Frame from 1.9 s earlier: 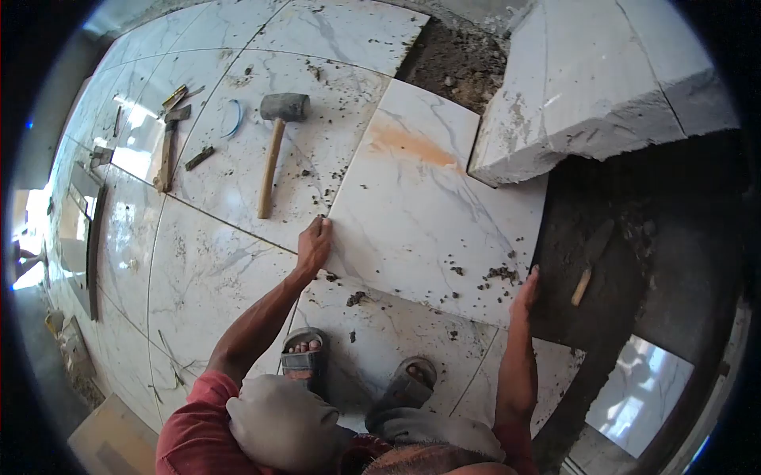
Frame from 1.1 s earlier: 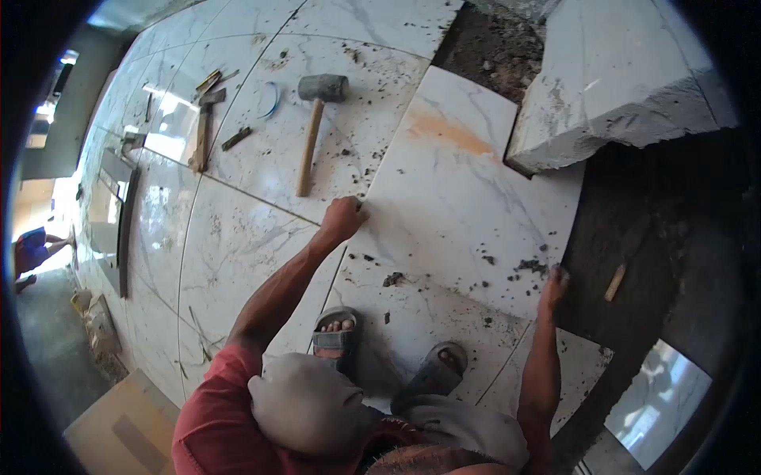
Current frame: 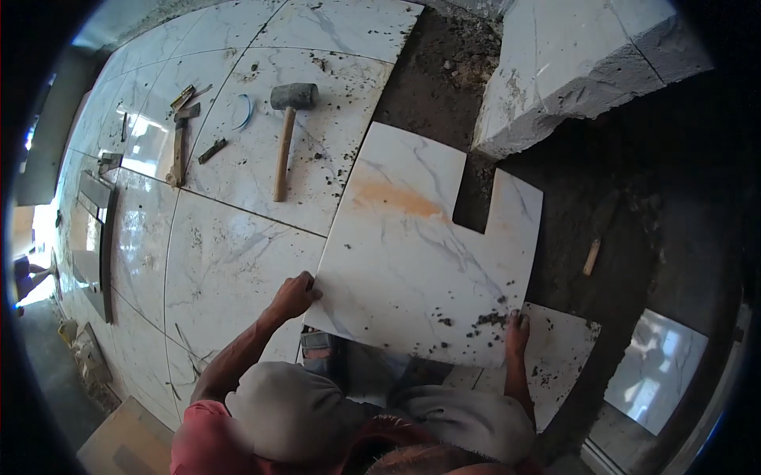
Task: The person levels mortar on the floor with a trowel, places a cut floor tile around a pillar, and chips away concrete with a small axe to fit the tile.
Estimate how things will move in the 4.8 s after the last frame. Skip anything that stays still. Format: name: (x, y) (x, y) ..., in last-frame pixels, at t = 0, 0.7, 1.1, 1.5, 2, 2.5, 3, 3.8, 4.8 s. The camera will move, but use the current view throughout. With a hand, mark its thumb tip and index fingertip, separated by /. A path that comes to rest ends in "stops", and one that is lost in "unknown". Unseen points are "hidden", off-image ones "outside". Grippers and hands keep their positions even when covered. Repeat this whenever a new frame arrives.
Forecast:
notched white marble-pattern tile: (419, 252) (415, 281) (425, 274) (423, 270) (419, 275) (421, 269) stops
small axe with wooden handle: (180, 140) (180, 140) (184, 138) (183, 158) (238, 198) (505, 213) (447, 213) (427, 233) (498, 170)
left hand: (321, 293)/(309, 288) (194, 177)/(186, 176) (194, 171)/(186, 174) (189, 183)/(183, 194) (235, 273)/(256, 259) (330, 314)/(320, 289) (311, 319)/(306, 311) stops
right hand: (515, 311)/(521, 312) (512, 324)/(519, 324) (512, 328)/(513, 332) (510, 329)/(507, 334) (484, 281)/(482, 265) (492, 238)/(496, 228) (480, 209)/(479, 201) (468, 215)/(471, 192) (499, 192)/(503, 185)

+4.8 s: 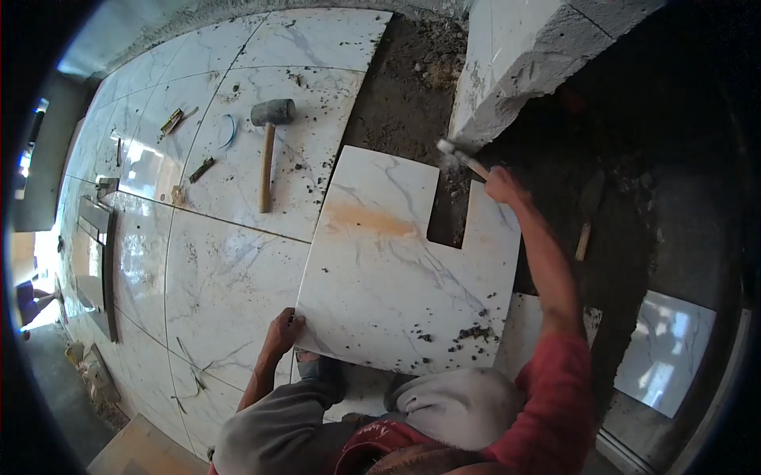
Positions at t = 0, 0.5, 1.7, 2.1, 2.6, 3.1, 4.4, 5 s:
small axe with wooden handle: (471, 164) (448, 165) (458, 147) (459, 155) (457, 179) (486, 240) (479, 172) (493, 170)
right hand: (475, 185)/(479, 178) (467, 188)/(471, 173) (473, 170)/(484, 161) (484, 176)/(492, 169) (488, 190)/(493, 180) (506, 201)/(509, 192) (510, 190)/(508, 187) (509, 182)/(509, 177)

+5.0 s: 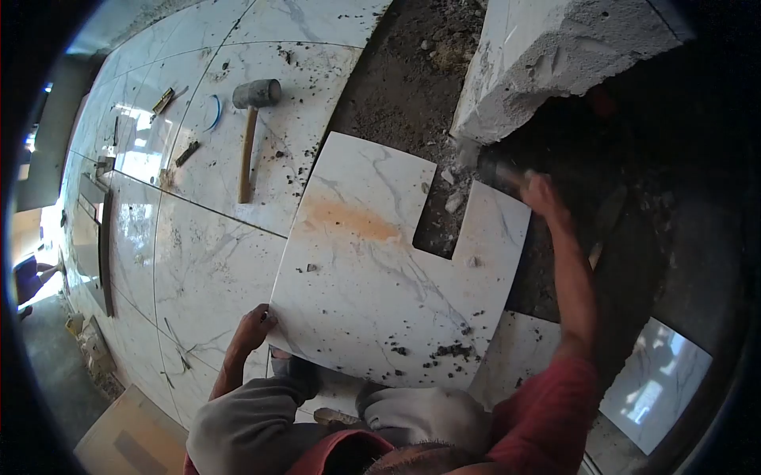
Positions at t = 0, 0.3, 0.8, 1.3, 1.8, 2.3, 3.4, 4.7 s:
small axe with wooden handle: (499, 172) (488, 203) (475, 172) (502, 183) (474, 168) (497, 162) (452, 187) (478, 162)
right hand: (516, 189)/(517, 182) (511, 196)/(511, 189) (510, 189)/(511, 183) (521, 194)/(520, 180) (508, 189)/(510, 184) (516, 189)/(516, 181) (499, 196)/(500, 187) (505, 187)/(508, 181)

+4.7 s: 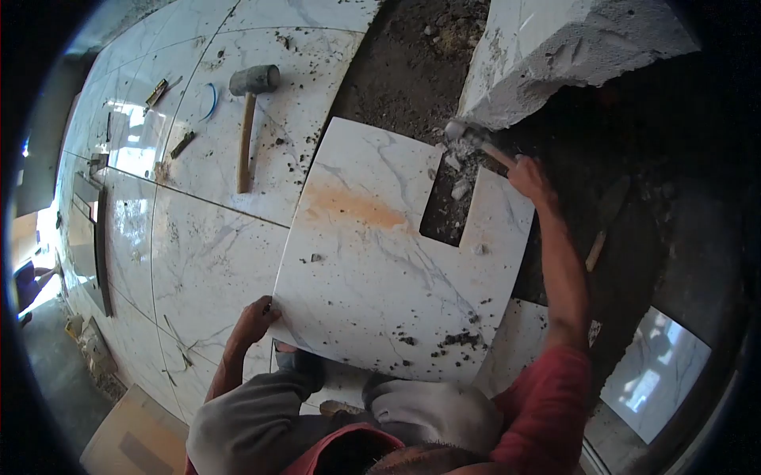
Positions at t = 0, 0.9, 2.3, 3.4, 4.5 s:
small axe with wooden handle: (487, 148) (544, 230) (565, 273) (565, 273) (562, 264)
right hand: (512, 174)/(514, 168) (542, 256)/(553, 254) (459, 154)/(454, 139) (461, 136)/(453, 125) (550, 270)/(558, 266)

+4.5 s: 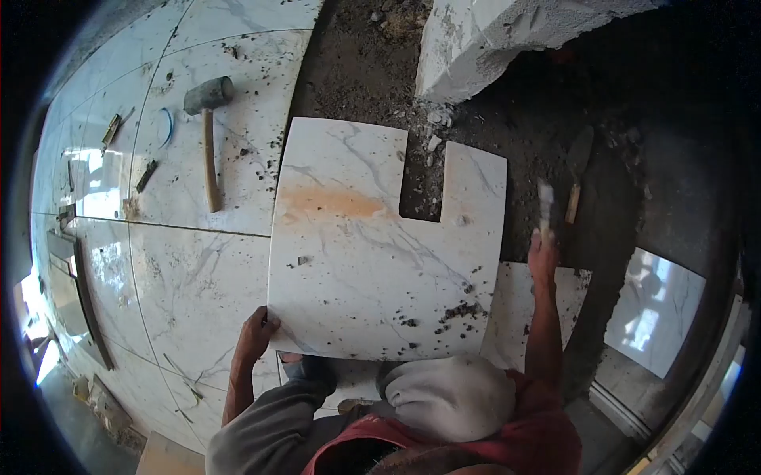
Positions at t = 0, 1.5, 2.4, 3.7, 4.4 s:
small axe with wooden handle: (545, 220) (421, 151) (474, 150) (530, 164) (530, 164)
right hand: (532, 228)/(539, 223) (447, 153)/(446, 143) (486, 168)/(490, 155) (445, 124)/(454, 109) (433, 133)/(438, 118)

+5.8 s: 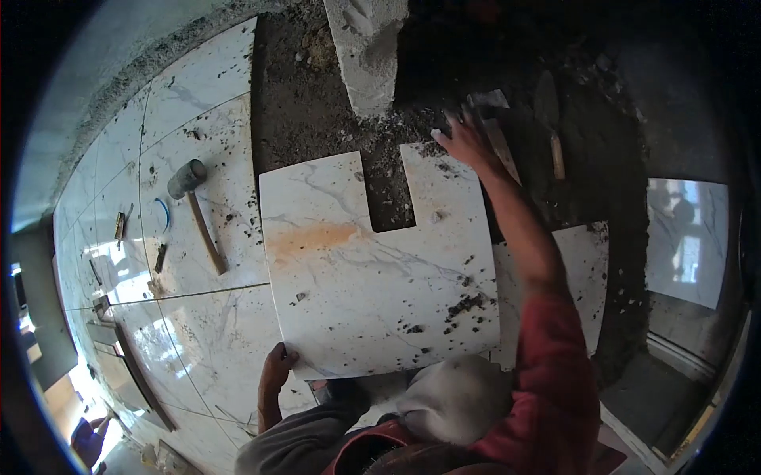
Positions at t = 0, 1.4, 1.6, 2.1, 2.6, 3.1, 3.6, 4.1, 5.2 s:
notched white marble-pattern tile: (380, 264) (375, 263) (373, 264) (370, 262) (361, 203) (346, 177) (345, 179) (354, 176) (359, 175)
left hand: (295, 355)/(294, 349) (291, 349)/(296, 350) (287, 344)/(295, 349) (279, 350)/(289, 357) (270, 287)/(279, 296) (262, 249)/(270, 258) (269, 249)/(263, 248) (277, 258)/(274, 248) (299, 277)/(290, 256)
right hand: (446, 134)/(451, 111) (522, 286)/(521, 270) (490, 298)/(493, 297) (507, 287)/(503, 285) (499, 217)/(498, 217) (496, 181)/(493, 182) (481, 186)/(483, 183) (475, 192)/(476, 187) (463, 178)/(500, 149)

